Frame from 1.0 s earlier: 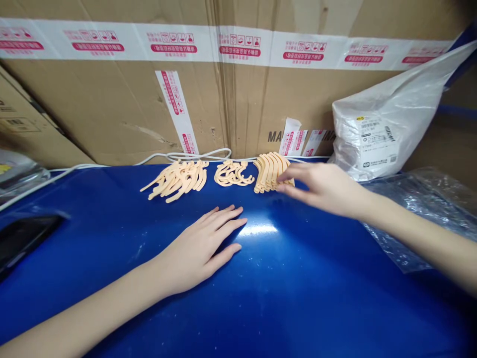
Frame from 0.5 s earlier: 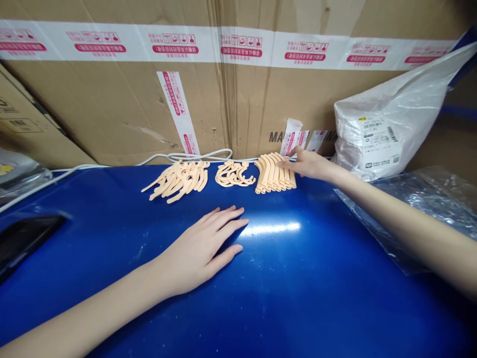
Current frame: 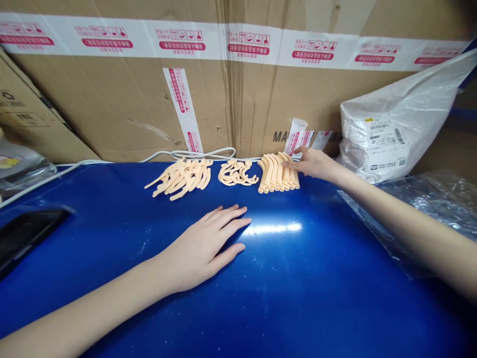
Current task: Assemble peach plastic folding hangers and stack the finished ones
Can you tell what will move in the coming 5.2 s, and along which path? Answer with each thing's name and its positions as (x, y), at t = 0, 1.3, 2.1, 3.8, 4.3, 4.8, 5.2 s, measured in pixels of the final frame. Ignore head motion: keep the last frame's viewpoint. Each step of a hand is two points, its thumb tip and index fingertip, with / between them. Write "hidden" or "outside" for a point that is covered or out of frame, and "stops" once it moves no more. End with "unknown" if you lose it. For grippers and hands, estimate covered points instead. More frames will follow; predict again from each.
peach curved hanger arm: hidden (264, 231) (260, 246) stops
peach curved hanger arm: hidden (266, 224) (260, 238) stops
right hand: (283, 164)/(292, 155) (266, 232)/(248, 209) (277, 254)/(271, 243) unknown

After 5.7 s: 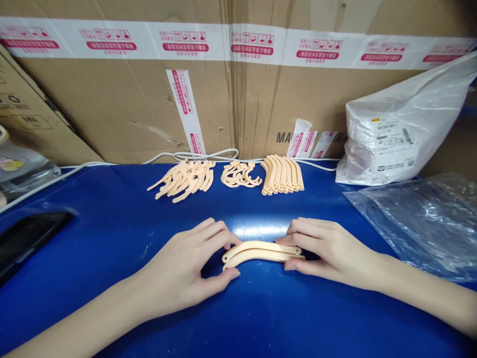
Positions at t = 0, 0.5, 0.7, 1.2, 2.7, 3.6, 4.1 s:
peach hanger hook: hidden hidden hidden hidden (224, 164) (233, 228) (232, 229)
left hand: (236, 265)/(237, 254) (236, 273)/(236, 257) (236, 275)/(236, 259) (239, 274)/(239, 259) (236, 186)/(232, 189) (247, 235)/(243, 234) (246, 236)/(244, 236)
right hand: (288, 268)/(279, 250) (289, 271)/(279, 250) (288, 273)/(275, 245) (290, 268)/(279, 249) (303, 244)/(291, 241) (301, 233)/(292, 234) (298, 232)/(288, 232)

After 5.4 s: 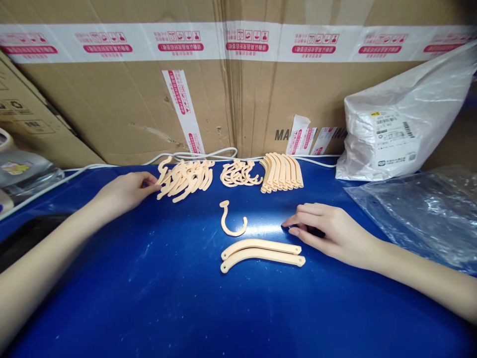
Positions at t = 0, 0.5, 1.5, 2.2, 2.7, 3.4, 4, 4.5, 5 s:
small peach S-shaped hanger clip: (161, 173) (157, 167) (268, 229) (278, 198) (275, 212) stops
small peach S-shaped hanger clip: hidden hidden hidden hidden (171, 173) (168, 164) (232, 192) (258, 235) (268, 235)
left hand: (159, 184)/(155, 188) (161, 180)/(153, 184) (252, 247)/(247, 245) (209, 199)/(210, 182) (170, 176)/(161, 181) (157, 169)/(160, 169) (206, 192)/(211, 195) (217, 222)/(231, 222) (237, 241)/(245, 233)
right hand: (293, 229)/(284, 229) (294, 229)/(285, 229) (299, 236)/(286, 208) (308, 201)/(299, 201) (298, 212)/(289, 209) (293, 211)/(291, 205) (295, 213)/(291, 187) (286, 255)/(286, 263) (296, 238)/(297, 238)

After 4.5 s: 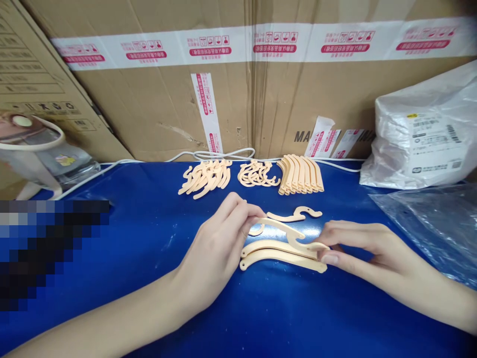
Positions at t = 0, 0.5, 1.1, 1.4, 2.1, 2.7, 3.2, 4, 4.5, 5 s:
peach hanger hook: (249, 228) (249, 228) (249, 228) (249, 228) (249, 228) (249, 228) (249, 228) (249, 228) (250, 223) (250, 214)
small peach S-shaped hanger clip: (291, 235) (298, 235) (305, 230) (303, 222) (302, 215) (300, 215) stops
left hand: (250, 219)/(264, 220) (270, 239)/(277, 232) (277, 238)/(289, 230) (288, 249)/(293, 229) (281, 250)/(287, 220) (279, 250)/(283, 218) (280, 253)/(283, 218) (279, 250)/(280, 218) (256, 226)/(256, 222) (256, 214)/(251, 214)
right hand: (320, 257)/(318, 266) (329, 242)/(328, 242) (330, 228)/(326, 227) (329, 222)/(325, 221) (328, 215)/(315, 213) (326, 217)/(311, 213) (325, 217)/(311, 213) (323, 218)/(310, 212) (324, 220)/(310, 215) (325, 221)/(313, 219)

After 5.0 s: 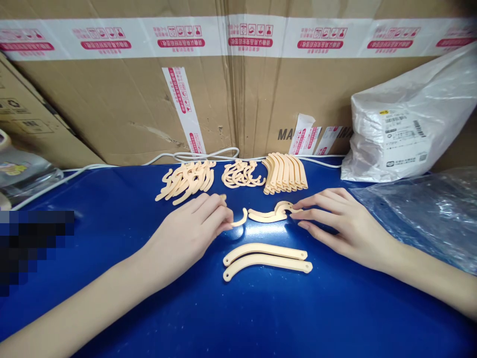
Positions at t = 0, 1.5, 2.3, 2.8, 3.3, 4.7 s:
peach curved hanger arm: (267, 261) (276, 272) (188, 231) (221, 256) (235, 246) (238, 248)
peach hanger hook: (228, 221) (290, 206) (292, 215) (290, 217) (290, 212) (288, 212)
left hand: (231, 221)/(227, 222) (247, 270)/(238, 273) (231, 229)/(215, 251) (255, 268)/(243, 272) (259, 259)/(256, 251) (245, 251)/(272, 238)
right hand: (305, 223)/(294, 222) (288, 219)/(291, 232) (287, 236)/(290, 226) (284, 232)/(288, 214) (283, 223)/(284, 216) (284, 222)/(289, 216)

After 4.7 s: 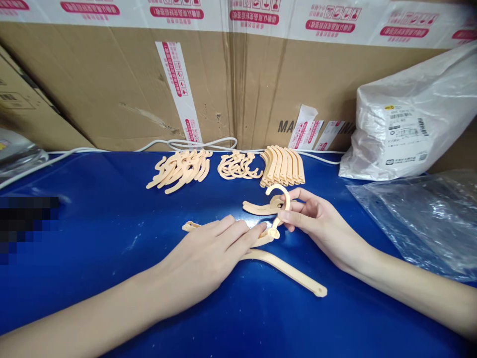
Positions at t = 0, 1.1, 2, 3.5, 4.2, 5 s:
peach curved hanger arm: (230, 240) (225, 248) (215, 250) (207, 259) (206, 260) (210, 257)
peach curved hanger arm: (282, 266) (282, 266) (285, 268) (290, 225) (291, 231) (290, 243)
peach hanger hook: (284, 204) (282, 205) (267, 182) (259, 200) (258, 201) (262, 202)
left hand: (235, 242)/(265, 230) (233, 253)/(261, 230) (258, 224)/(253, 224) (258, 220)/(261, 243) (259, 225)/(266, 223) (257, 224)/(267, 229)
right hand: (279, 213)/(284, 207) (279, 215)/(272, 182) (270, 255)/(281, 230) (275, 233)/(274, 229) (273, 238)/(279, 234) (274, 246)/(278, 244)

